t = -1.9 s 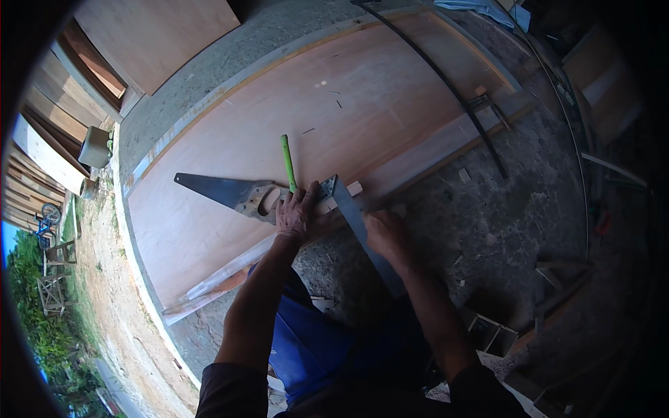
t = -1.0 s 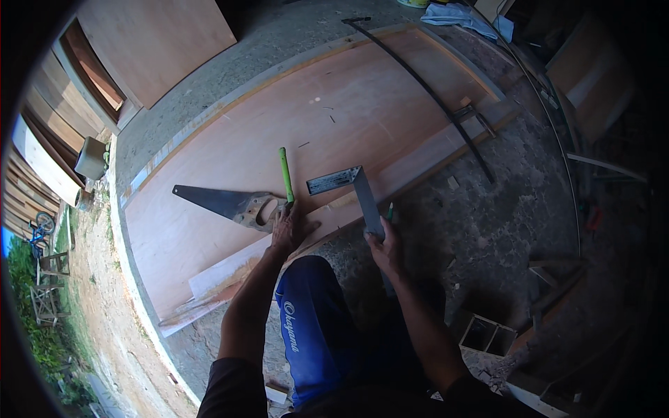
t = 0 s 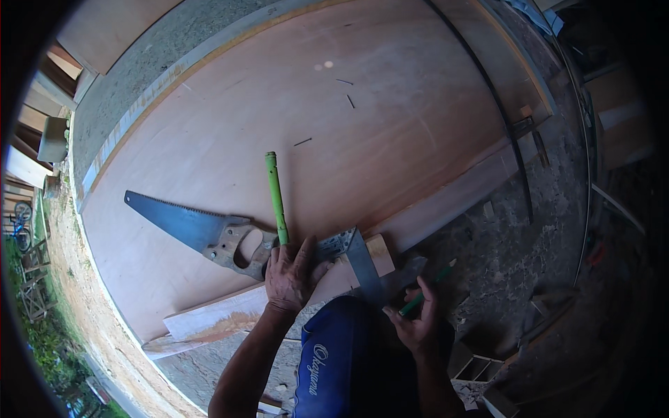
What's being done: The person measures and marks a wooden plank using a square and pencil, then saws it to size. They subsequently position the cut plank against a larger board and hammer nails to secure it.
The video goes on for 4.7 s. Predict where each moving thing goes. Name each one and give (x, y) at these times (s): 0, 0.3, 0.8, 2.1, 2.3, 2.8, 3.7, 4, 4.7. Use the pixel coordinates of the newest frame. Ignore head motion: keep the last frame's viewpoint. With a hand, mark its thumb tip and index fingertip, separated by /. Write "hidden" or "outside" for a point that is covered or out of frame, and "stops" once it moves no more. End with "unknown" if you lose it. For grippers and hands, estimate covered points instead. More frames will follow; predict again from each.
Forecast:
metal try square: (360, 257) (360, 256) (360, 254) (456, 236) (474, 252) (471, 240) stops
green pencil: (426, 289) (407, 281) (389, 281) hidden hidden hidden hidden hidden hidden
handsaw with wooden handle: (201, 232) (201, 232) (201, 232) (201, 232) (201, 232) (201, 232) (150, 219) (390, 300) (422, 369)
wooden plank: (261, 301) (262, 296) (262, 297) (260, 298) (254, 292) (257, 299) (267, 285) (264, 278) (252, 274)
left hand: (328, 265)/(311, 236) (327, 268)/(313, 238) (328, 269)/(313, 239) (324, 249)/(297, 218) (321, 260)/(298, 231) (274, 287)/(256, 270) (279, 286)/(258, 272) (276, 290)/(258, 266) (308, 266)/(296, 245)
right hand: (385, 309)/(419, 278) (389, 298)/(403, 277) (382, 287)/(385, 268) (406, 299)/(420, 290) (432, 281)/(445, 275) (319, 269)/(314, 260) (239, 295)/(223, 263) (397, 379)/(416, 349) (420, 414)/(444, 393)

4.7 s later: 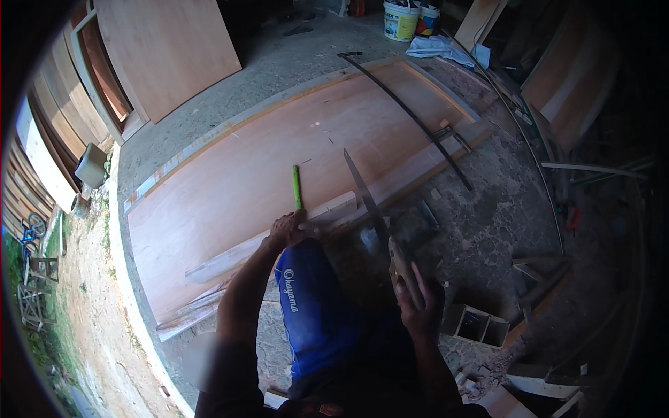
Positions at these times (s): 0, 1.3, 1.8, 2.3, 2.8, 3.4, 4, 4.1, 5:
handsaw with wooden handle: (379, 226) (380, 231) (381, 233) (385, 237) (383, 235) (371, 213) (364, 206) (368, 213) (357, 199)
left hand: (311, 228)/(304, 218) (346, 216)/(340, 202) (342, 216)/(338, 203) (345, 217)/(340, 203) (345, 215)/(340, 202) (343, 214)/(339, 200) (343, 217)/(332, 206) (344, 220)/(332, 213) (343, 219)/(335, 212)
right hand: (402, 286)/(413, 263) (410, 287)/(416, 263) (414, 291)/(419, 268) (417, 296)/(422, 272) (418, 296)/(422, 270) (405, 270)/(408, 246) (388, 254)/(393, 230) (398, 272)/(402, 248) (380, 256)/(385, 235)

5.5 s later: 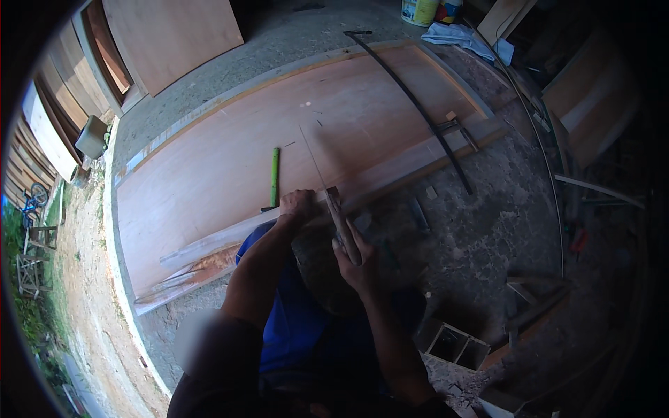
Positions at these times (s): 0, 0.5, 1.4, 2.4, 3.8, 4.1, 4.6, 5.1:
handsaw with wooden handle: (323, 183) (327, 179) (331, 210) (336, 211) (341, 257) (329, 208) (328, 204) (329, 201)
right hand: (348, 252)/(356, 231) (340, 246)/(347, 226) (352, 294)/(357, 269) (353, 289)/(358, 264) (370, 337)/(377, 316) (349, 273)/(356, 251) (350, 269)/(354, 246) (348, 269)/(354, 246)

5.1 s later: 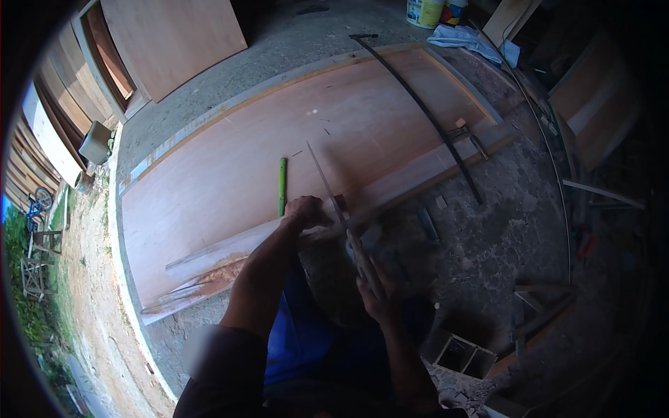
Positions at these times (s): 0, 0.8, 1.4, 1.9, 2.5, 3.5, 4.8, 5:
handsaw with wooden handle: (340, 215) (350, 241) (323, 190) (353, 254) (359, 269) (351, 262) (336, 209) (359, 272)
right hand: (360, 285)/(365, 261) (370, 312)/(374, 286) (346, 255)/(354, 234) (381, 334)/(385, 304) (384, 351)/(391, 326) (382, 333)/(384, 307) (358, 277)/(364, 254) (382, 344)/(385, 315)

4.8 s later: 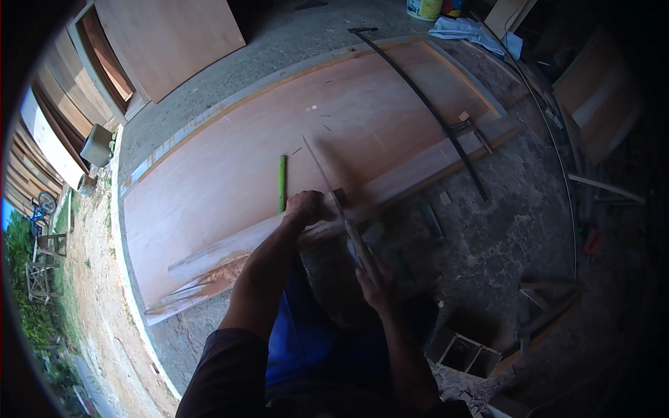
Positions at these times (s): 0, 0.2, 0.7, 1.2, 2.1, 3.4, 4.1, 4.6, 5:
handsaw with wooden handle: (339, 207) (363, 271) (362, 270) (361, 270) (351, 249) (342, 209) (346, 233) (334, 199) (335, 201)
right hand: (361, 277)/(368, 254) (385, 345)/(389, 316) (387, 344)/(390, 318) (389, 347)/(390, 320) (381, 322)/(385, 297) (363, 281)/(368, 257) (373, 304)/(378, 280) (359, 264)/(365, 241) (358, 265)/(363, 239)

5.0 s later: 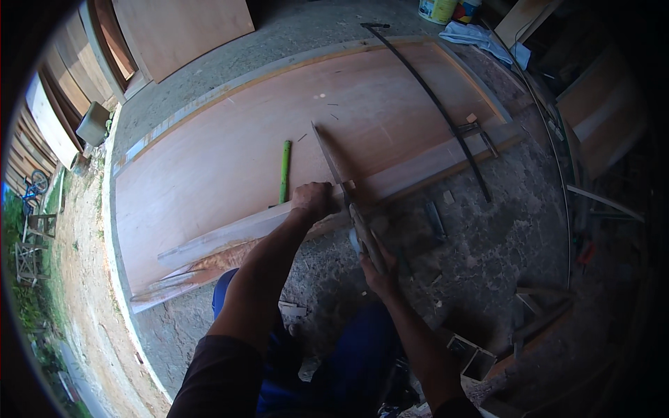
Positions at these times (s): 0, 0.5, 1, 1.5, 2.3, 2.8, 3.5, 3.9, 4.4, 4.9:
handsaw with wooden handle: (343, 189) (365, 265) (361, 263) (360, 261) (349, 210) (351, 218) (364, 262) (365, 249) (437, 296) (419, 281)
wooden plank: (254, 225) (253, 224) (250, 224) (253, 222) (258, 236) (258, 221) (258, 222) (256, 221) (249, 233) (151, 160)
left hand: (338, 208)/(327, 196) (333, 209)/(321, 195) (332, 209)/(318, 195) (333, 208)/(320, 195) (341, 219)/(329, 204) (339, 206)/(325, 193) (336, 210)/(324, 196) (339, 206)/(327, 192) (306, 222)/(301, 206) (135, 131)/(156, 125)
right hand: (362, 256)/(369, 230) (388, 350)/(392, 329) (389, 346)/(386, 323) (386, 346)/(388, 323) (363, 275)/(373, 254) (368, 297)/(376, 275) (390, 342)/(392, 323) (384, 324)/(392, 306) (407, 336)/(427, 322) (389, 338)/(393, 330)

